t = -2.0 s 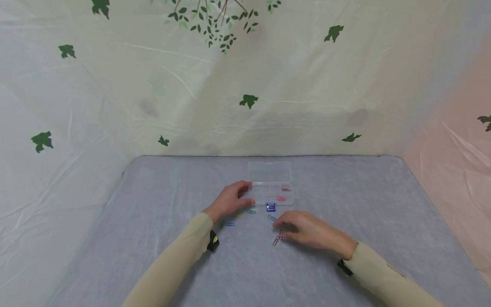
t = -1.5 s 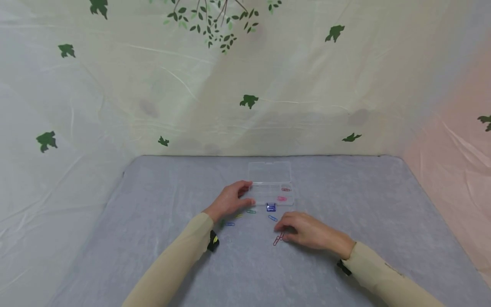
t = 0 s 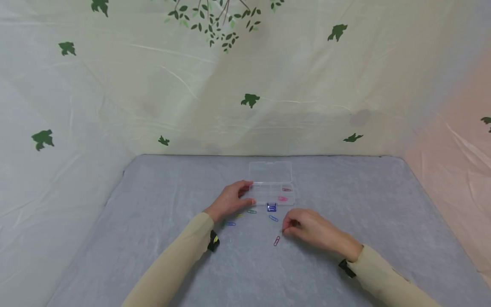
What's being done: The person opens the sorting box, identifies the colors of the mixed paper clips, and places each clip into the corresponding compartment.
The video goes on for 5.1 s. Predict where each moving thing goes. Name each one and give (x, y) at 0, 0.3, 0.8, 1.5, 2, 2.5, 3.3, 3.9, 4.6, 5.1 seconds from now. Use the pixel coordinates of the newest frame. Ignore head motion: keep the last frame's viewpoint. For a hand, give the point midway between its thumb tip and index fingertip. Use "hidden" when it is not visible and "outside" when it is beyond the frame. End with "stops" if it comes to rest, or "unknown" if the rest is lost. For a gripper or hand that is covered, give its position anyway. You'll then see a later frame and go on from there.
red paper clip: (283, 231) (284, 223) (287, 202) (287, 189) (288, 183) (288, 185) (286, 188) stops
right hand: (285, 232) (288, 225) (290, 205) (292, 189) (291, 184) (290, 184) (289, 185) (287, 198) (279, 222) (276, 232)

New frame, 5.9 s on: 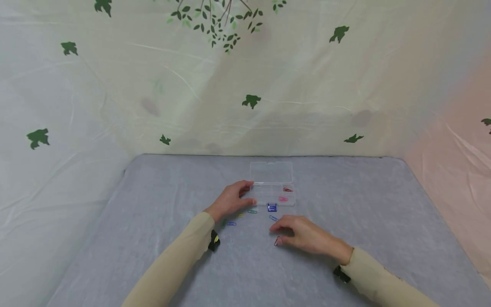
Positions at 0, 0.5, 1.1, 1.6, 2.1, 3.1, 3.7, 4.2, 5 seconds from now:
red paper clip: (277, 241) (277, 241) (277, 241) (276, 238) (279, 226) (286, 192) (287, 184) (287, 183) (287, 189)
right hand: (274, 237) (276, 242) (279, 243) (278, 237) (281, 226) (290, 194) (292, 183) (290, 182) (292, 186)

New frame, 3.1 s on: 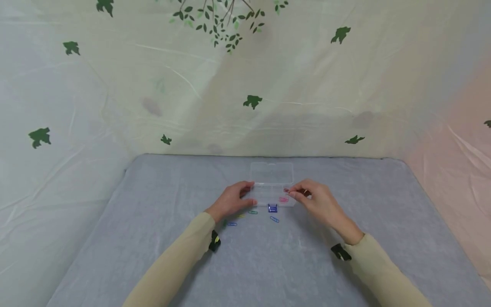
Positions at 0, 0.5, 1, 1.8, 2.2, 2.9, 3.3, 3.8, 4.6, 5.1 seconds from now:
right hand: (291, 195) (293, 184) (291, 183) (293, 187) (291, 194) stops

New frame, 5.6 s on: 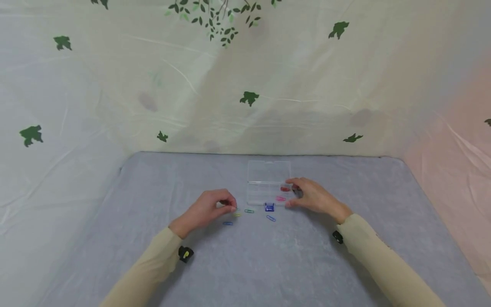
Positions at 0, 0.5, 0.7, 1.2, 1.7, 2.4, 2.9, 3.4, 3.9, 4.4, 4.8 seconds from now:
green paper clip: (237, 210) (256, 195) (264, 190) (274, 183) (278, 183) (277, 187) stops
left hand: (236, 210) (256, 196) (263, 191) (273, 183) (278, 183) (277, 186) (270, 183) (258, 201) (253, 212) stops

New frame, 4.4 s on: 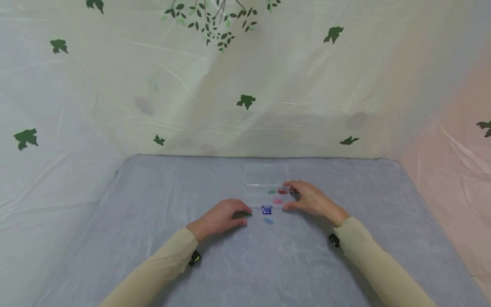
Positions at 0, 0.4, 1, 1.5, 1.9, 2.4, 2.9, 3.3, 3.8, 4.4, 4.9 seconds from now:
green paper clip: (247, 214) (247, 214) (249, 216) (261, 202) (268, 193) (274, 187) (277, 186) (276, 189) (273, 192) hidden hidden
left hand: (250, 217) (250, 218) (250, 218) (258, 204) (266, 195) (273, 186) (277, 186) (275, 188) (275, 187) (271, 188) (257, 196)

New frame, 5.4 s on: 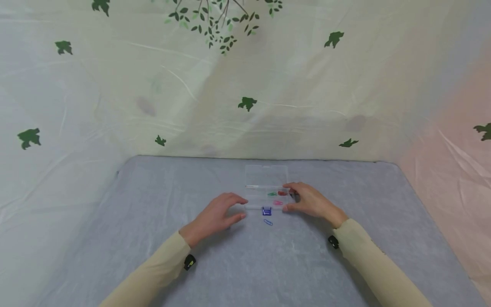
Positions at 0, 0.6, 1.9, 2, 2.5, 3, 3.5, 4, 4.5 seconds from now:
yellow paper clip: hidden hidden (235, 219) (235, 219) (238, 218) (245, 210) (251, 205) (256, 198) (258, 197)
left hand: (247, 209) (238, 213) (236, 220) (235, 220) (237, 217) (244, 212) (248, 205) (255, 198) (257, 197)

